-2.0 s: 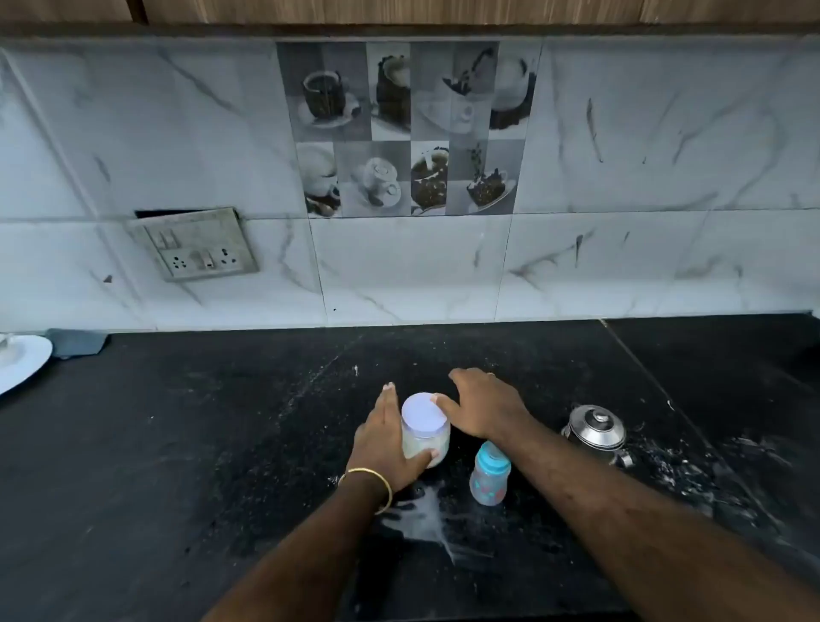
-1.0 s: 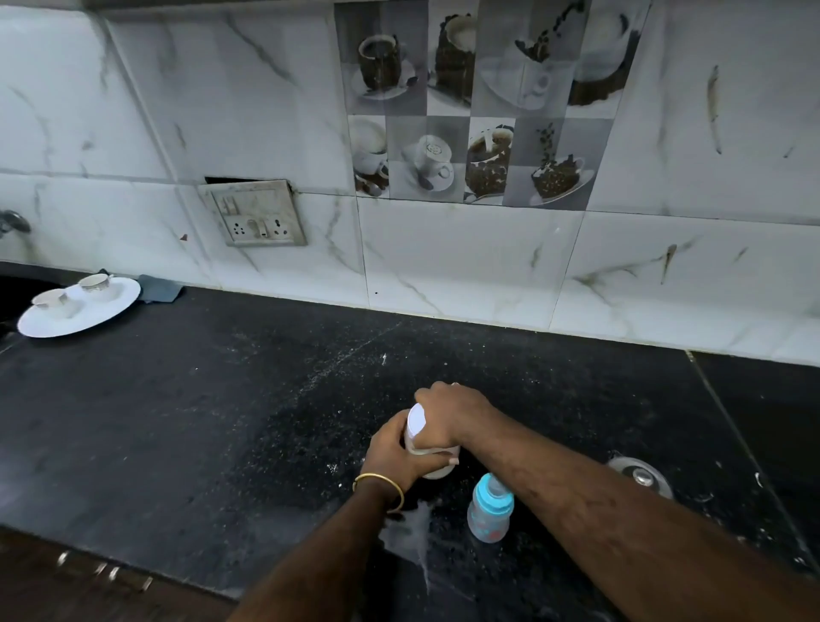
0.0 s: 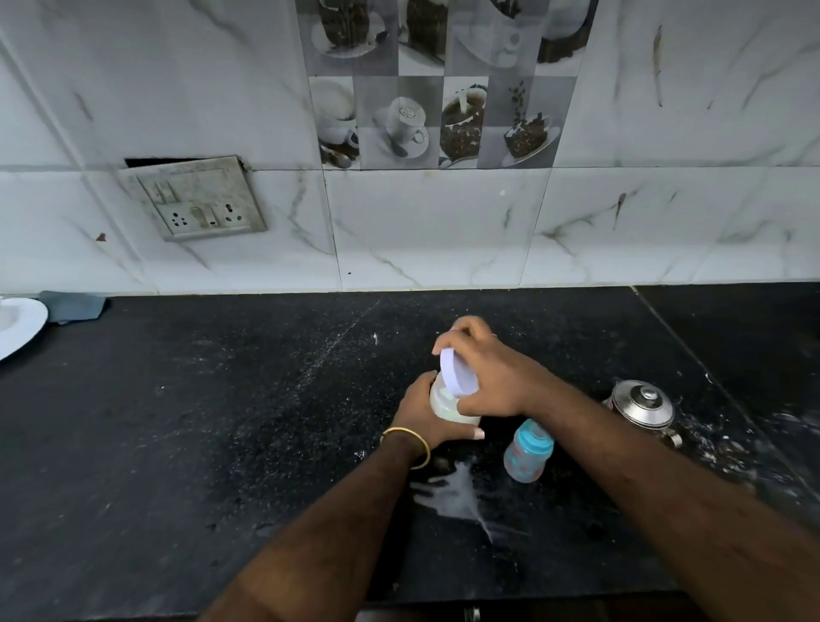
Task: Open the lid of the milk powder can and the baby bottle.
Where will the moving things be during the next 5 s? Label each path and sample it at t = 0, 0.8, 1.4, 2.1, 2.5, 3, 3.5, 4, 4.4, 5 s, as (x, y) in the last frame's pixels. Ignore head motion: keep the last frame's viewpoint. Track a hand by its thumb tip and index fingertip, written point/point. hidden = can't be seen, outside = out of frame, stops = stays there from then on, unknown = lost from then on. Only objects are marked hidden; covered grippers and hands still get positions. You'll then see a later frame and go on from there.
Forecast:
lavender round jar lid: (457, 372) (421, 486) stops
clear plastic baby bottle: (524, 460) (524, 460) (524, 460) (546, 433) (543, 428) (535, 415) (532, 411) (533, 414) (540, 402) (511, 398)
blue bottle cap with nipple: (534, 436) (534, 436) (534, 436) (562, 397) (565, 389) (556, 379) (552, 369) (549, 375) (569, 350) (535, 394)
left hand: (484, 435)/(446, 381) (391, 421)/(399, 403) (498, 445)/(503, 413) (589, 434)/(570, 399) (592, 431)/(569, 400) (584, 408)/(557, 388) (576, 411)/(546, 379) (576, 419)/(545, 389) (581, 411)/(548, 383) (566, 401)/(529, 369)
right hand: (465, 404)/(440, 354) (420, 521)/(419, 450) (520, 396)/(535, 374) (551, 416)/(566, 396) (569, 410)/(570, 391) (541, 380)/(566, 378) (553, 396)/(542, 363) (549, 400)/(537, 366) (585, 374)/(548, 348) (559, 407)/(522, 386)

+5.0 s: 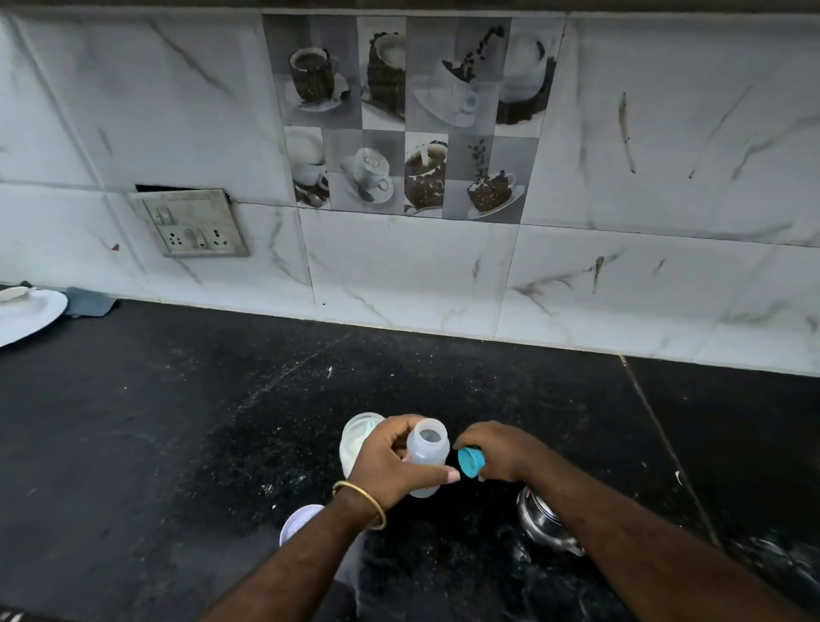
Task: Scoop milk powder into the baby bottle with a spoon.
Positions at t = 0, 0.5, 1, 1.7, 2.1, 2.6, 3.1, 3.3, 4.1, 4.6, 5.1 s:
clear plastic baby bottle: (425, 459) (339, 388) (315, 402) (326, 399) (321, 395) (330, 390) (332, 390) (332, 390) (352, 385) (357, 384) (361, 385)
small pale green scoop: (379, 430) (379, 430) hidden hidden (382, 432) (389, 428) (390, 430) (391, 429) (389, 344) (373, 351) (372, 356)
left hand: (460, 476)/(437, 432) (366, 398)/(348, 364) (338, 411)/(325, 379) (349, 409)/(339, 377) (345, 406)/(333, 373) (354, 401)/(342, 369) (356, 402)/(344, 368) (356, 402)/(344, 368) (377, 400)/(368, 363) (381, 398)/(372, 367) (384, 397)/(373, 365)
right hand: (490, 481)/(460, 449) (407, 415)/(404, 397) (382, 428)/(371, 426) (370, 436)/(372, 435) (377, 423)/(386, 425) (401, 412)/(409, 422) (406, 417)/(407, 422) (407, 417)/(410, 426) (406, 339)/(407, 346) (385, 349)/(381, 351) (383, 365)/(384, 365)

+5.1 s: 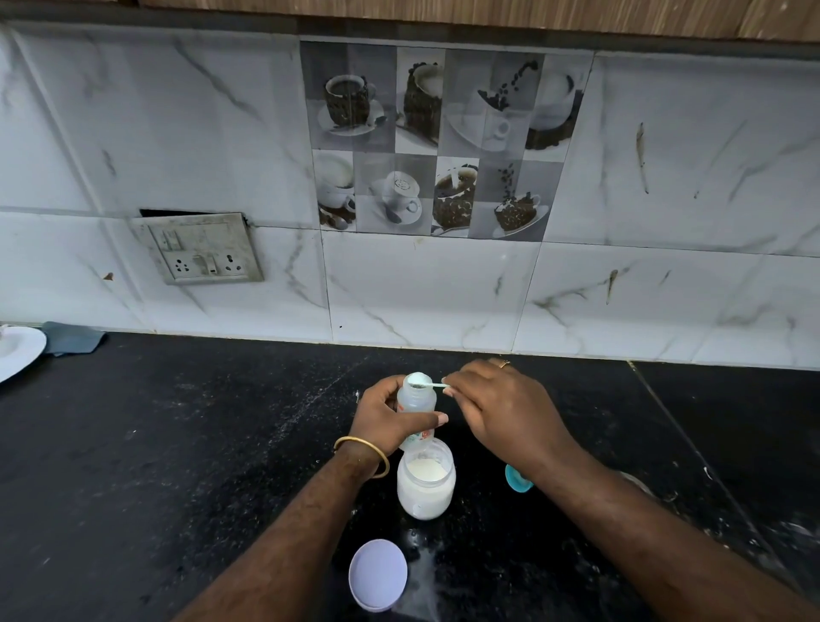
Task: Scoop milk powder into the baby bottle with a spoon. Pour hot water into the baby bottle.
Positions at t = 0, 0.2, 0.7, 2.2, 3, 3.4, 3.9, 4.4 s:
clear plastic baby bottle: (416, 413) (417, 412) (417, 412) (388, 416) (528, 449) (550, 504) (556, 514) (544, 484)
small pale green scoop: (428, 382) (428, 382) (429, 382) (434, 454) (424, 459) stops
small steel kettle with lid: (632, 489) (632, 489) (632, 489) (632, 489) (632, 489) (632, 489) (641, 513) (630, 492)
left hand: (443, 422)/(423, 391) (444, 424)/(424, 392) (445, 425)/(426, 393) (413, 430)/(387, 394) (550, 466)/(531, 425) (571, 526)/(553, 481) (577, 540)/(559, 496) (561, 511)/(548, 466)
right hand: (455, 391)/(453, 390) (456, 389)/(454, 390) (459, 393)/(459, 393) (454, 451)/(454, 462) (569, 477)/(579, 476) (663, 521)/(676, 528) (650, 524)/(637, 549) (648, 472)/(659, 514)

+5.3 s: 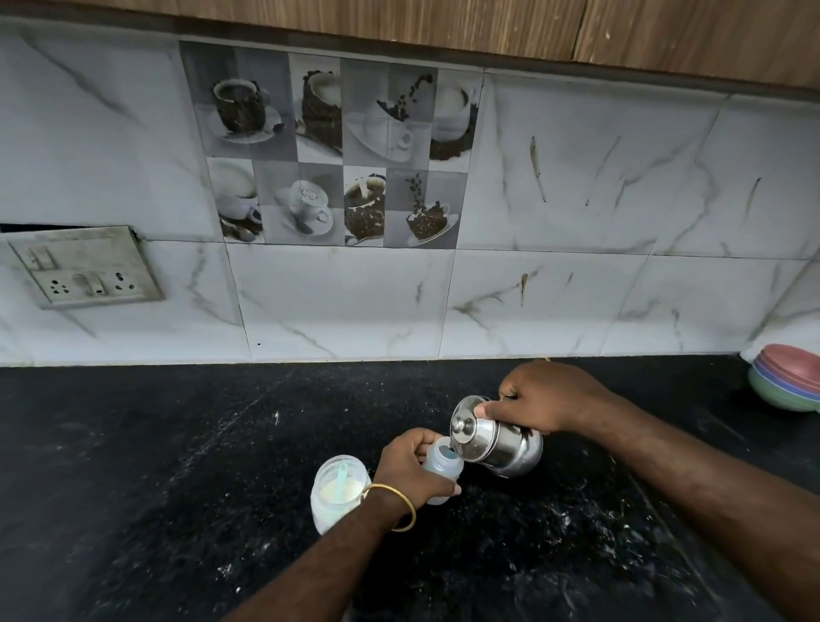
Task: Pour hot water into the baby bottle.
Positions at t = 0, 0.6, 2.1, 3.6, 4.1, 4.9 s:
small steel kettle with lid: (496, 437) (490, 422) (480, 414) (465, 417) (460, 417) (450, 417)
right hand: (477, 405)/(528, 412) (460, 396)/(508, 392) (448, 400)/(474, 384) (441, 408)/(473, 392) (440, 408)/(466, 393) (434, 413)/(458, 395)

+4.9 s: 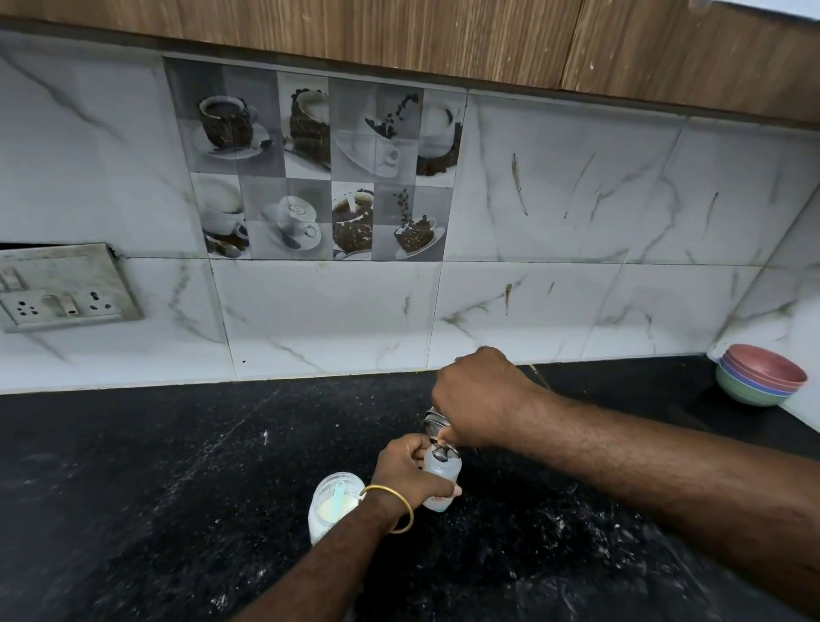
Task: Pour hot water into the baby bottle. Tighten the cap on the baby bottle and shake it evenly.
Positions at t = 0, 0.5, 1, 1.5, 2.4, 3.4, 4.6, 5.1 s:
clear plastic baby bottle: (441, 478) (448, 487) (469, 488) (495, 498) (459, 516) (409, 441) (448, 458) (452, 473)
blue bottle cap with nipple: hidden hidden hidden hidden (466, 486) hidden (464, 419) (473, 440)
small steel kettle with lid: (451, 428) (458, 435) (520, 446) (557, 457) (545, 507) stops
left hand: (459, 495)/(441, 463) (463, 507)/(450, 470) (491, 510)/(473, 472) (515, 527)/(494, 484) (474, 545)/(461, 496) (429, 448)/(410, 415) (461, 464)/(453, 433) (465, 484)/(459, 446)
right hand: (435, 424)/(458, 406) (448, 432)/(471, 416) (501, 426)/(551, 425) (549, 430)/(586, 444) (576, 496)/(585, 527) (410, 471)/(426, 474) (452, 435)/(446, 381) (459, 468)/(436, 413)

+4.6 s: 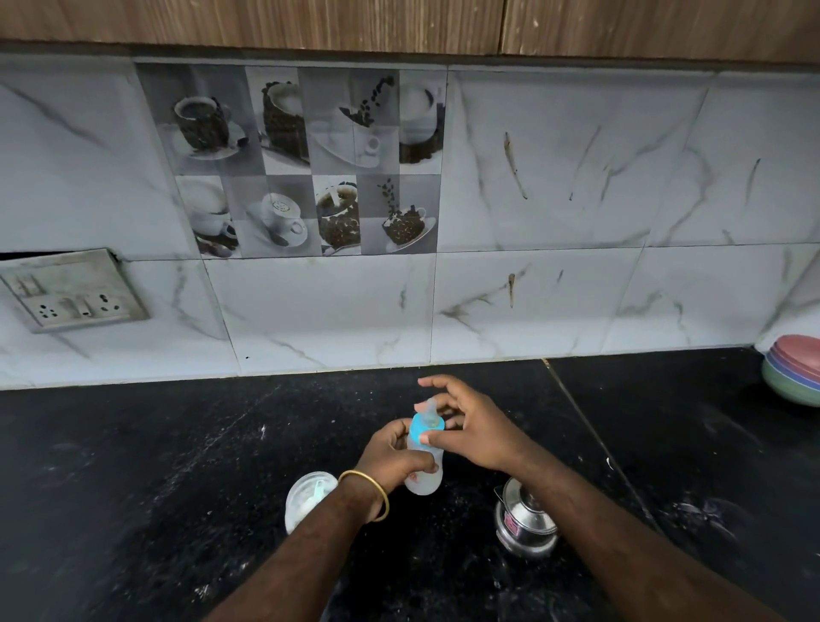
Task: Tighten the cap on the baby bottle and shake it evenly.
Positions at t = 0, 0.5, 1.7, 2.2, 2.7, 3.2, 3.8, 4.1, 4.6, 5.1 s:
clear plastic baby bottle: (424, 462) (427, 478) (418, 490) (431, 508) (426, 480) (434, 482) (478, 489) (472, 488) (444, 474) (406, 475)
blue bottle cap with nipple: (428, 425) (435, 447) (430, 464) (431, 470) (431, 438) (436, 437) (486, 449) (482, 449) (449, 435) (406, 438)
left hand: (435, 470)/(433, 435) (439, 491)/(438, 449) (447, 513)/(437, 463) (443, 525)/(442, 490) (443, 491)/(448, 452) (453, 501)/(459, 469) (491, 507)/(496, 472) (498, 484)/(494, 457) (466, 482)/(441, 458) (437, 519)/(387, 432)
right hand: (423, 439)/(420, 382) (425, 476)/(408, 415) (425, 481)/(411, 452) (409, 504)/(387, 429) (403, 457)/(399, 447) (402, 458)/(398, 449) (450, 490)/(427, 439) (447, 469)/(446, 462) (424, 476)/(441, 390) (380, 469)/(404, 396)

